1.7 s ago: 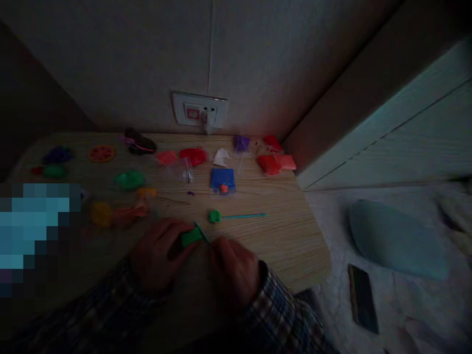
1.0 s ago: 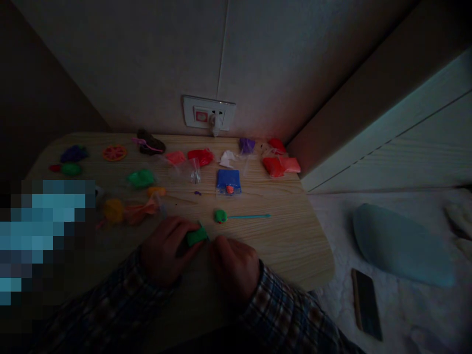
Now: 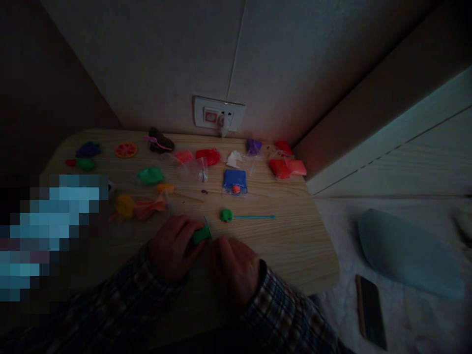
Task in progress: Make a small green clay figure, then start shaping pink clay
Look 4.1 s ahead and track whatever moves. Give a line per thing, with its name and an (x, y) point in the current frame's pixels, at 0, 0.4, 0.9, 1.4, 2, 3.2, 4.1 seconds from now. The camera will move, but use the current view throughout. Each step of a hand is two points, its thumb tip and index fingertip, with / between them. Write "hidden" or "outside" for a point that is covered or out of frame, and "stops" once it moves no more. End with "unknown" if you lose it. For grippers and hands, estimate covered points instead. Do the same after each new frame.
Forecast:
green clay block: (201, 234) (205, 233) (203, 229) (204, 228) (211, 237) (203, 230) (201, 229)
teal plastic clay knife: (209, 229) (222, 225) (216, 226) (211, 223) (234, 223) (227, 218) (210, 223)
left hand: (203, 234)/(204, 229) (206, 236)/(211, 226) (206, 231)/(205, 223) (207, 230)/(204, 226) (211, 241)/(218, 230) (208, 245)/(212, 223) (201, 237)/(201, 223)
right hand: (216, 244)/(215, 260) (230, 240)/(227, 245) (228, 238)/(223, 241) (220, 238)/(214, 243) (239, 234)/(232, 244) (236, 234)/(225, 225) (224, 246)/(209, 224)

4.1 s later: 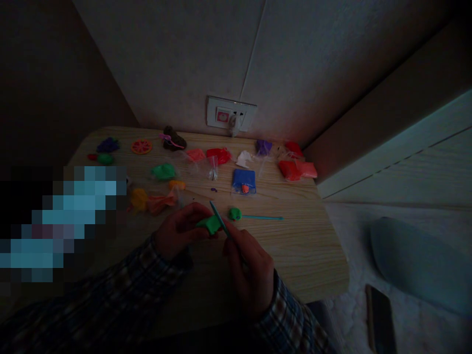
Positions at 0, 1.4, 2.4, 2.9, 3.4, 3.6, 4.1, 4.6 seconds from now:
green clay block: (211, 225) (212, 235) (216, 238) stops
teal plastic clay knife: (220, 219) (214, 236) (217, 233) (215, 237) (215, 237) (216, 234) (216, 233) (227, 223)
left hand: (211, 232)/(211, 219) (220, 238)/(222, 232) (209, 223)/(204, 229) (209, 225)/(203, 232) (209, 225)/(204, 232) (209, 222)/(204, 229) (210, 222)/(205, 229) (219, 248)/(219, 214)
right hand: (232, 243)/(219, 220) (240, 246)/(223, 236) (239, 253)/(222, 237) (238, 253)/(220, 242) (237, 253)/(221, 242) (237, 248)/(222, 239) (239, 246)/(223, 238) (252, 245)/(237, 229)

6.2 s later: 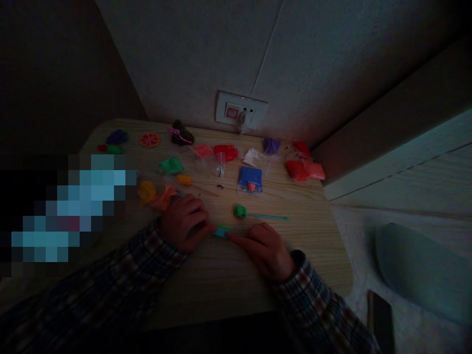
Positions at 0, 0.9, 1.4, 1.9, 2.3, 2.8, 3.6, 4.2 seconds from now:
teal plastic clay knife: (221, 233) (221, 229) (221, 234) (244, 218) (247, 214) (227, 223) (218, 230) (220, 228)
left hand: (216, 226)/(205, 228) (216, 221)/(207, 227) (214, 227)/(204, 231) (228, 242)/(232, 220) (222, 232)/(227, 224) (222, 231)/(222, 221) (226, 234)/(224, 226) (226, 236)/(222, 227)
right hand: (244, 244)/(227, 236) (245, 239)/(228, 230) (244, 244)/(226, 237) (264, 232)/(252, 218) (265, 229)/(256, 216) (252, 237)/(235, 223) (245, 245)/(226, 232) (243, 242)/(229, 230)

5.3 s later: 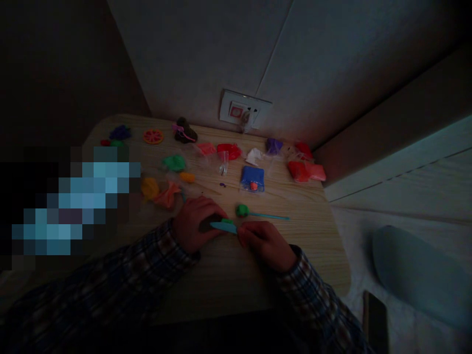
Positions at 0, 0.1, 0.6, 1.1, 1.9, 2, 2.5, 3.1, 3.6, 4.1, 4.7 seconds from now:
teal plastic clay knife: (225, 227) (225, 227) (224, 223) (225, 223) (243, 216) (244, 212) (222, 224) stops
left hand: (226, 228)/(226, 221) (226, 228)/(226, 221) (227, 230)/(228, 220) (227, 230)/(227, 221) (218, 225)/(222, 218) (217, 224)/(221, 217) (223, 227)/(222, 219) (223, 227)/(220, 220) (223, 227)/(222, 221) (219, 225)/(220, 219) (219, 225)/(219, 220)
right hand: (237, 230)/(245, 249) (237, 230)/(245, 247) (236, 227)/(244, 245) (234, 226)/(244, 244) (251, 222)/(253, 238) (249, 222)/(250, 233) (229, 229)/(237, 244) (229, 225)/(243, 240) stops

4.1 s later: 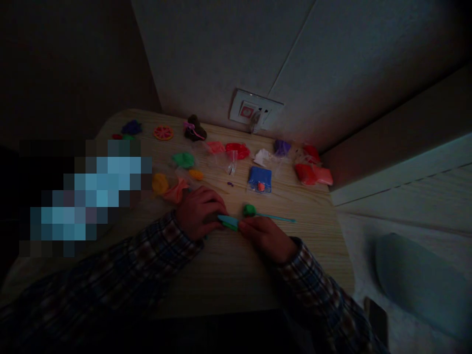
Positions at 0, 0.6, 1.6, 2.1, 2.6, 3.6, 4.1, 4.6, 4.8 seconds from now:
left hand: (226, 223)/(226, 218) (226, 223)/(225, 219) (228, 228)/(228, 221) (233, 232)/(234, 220) (237, 232)/(236, 224) (241, 232)/(240, 225) stops
right hand: (237, 224)/(250, 241) (236, 226)/(251, 241) (236, 227)/(250, 241) (238, 228)/(253, 246) (238, 230)/(252, 246) (241, 230)/(248, 246) (245, 233)/(249, 248) (244, 229)/(247, 244) (244, 228)/(247, 244)

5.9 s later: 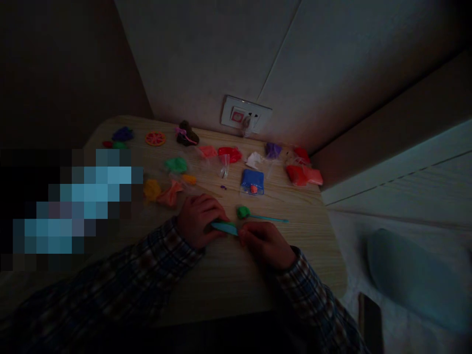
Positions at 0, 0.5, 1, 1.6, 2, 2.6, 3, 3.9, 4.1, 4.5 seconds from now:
green clay block: (226, 225) (228, 225) (229, 224) (246, 239) (242, 244) stops
teal plastic clay knife: (226, 228) (223, 227) (245, 214) (265, 229) (249, 240) (240, 243) (236, 241) (236, 241) stops
left hand: (227, 230)/(226, 221) (228, 228)/(224, 223) (229, 228)/(231, 212) (249, 245)/(249, 232) (243, 247)/(242, 234) (239, 247)/(236, 237) (241, 246)/(236, 237) (242, 247)/(236, 236) (242, 246)/(235, 236) (240, 244)/(238, 235)
right hand: (236, 231)/(241, 248) (234, 229)/(239, 244) (255, 219)/(258, 236) (277, 233)/(278, 251) (261, 243)/(267, 262) (251, 247)/(256, 266) (247, 245)/(252, 265) (248, 244)/(259, 266) (248, 244)/(257, 266) (251, 247)/(248, 262)

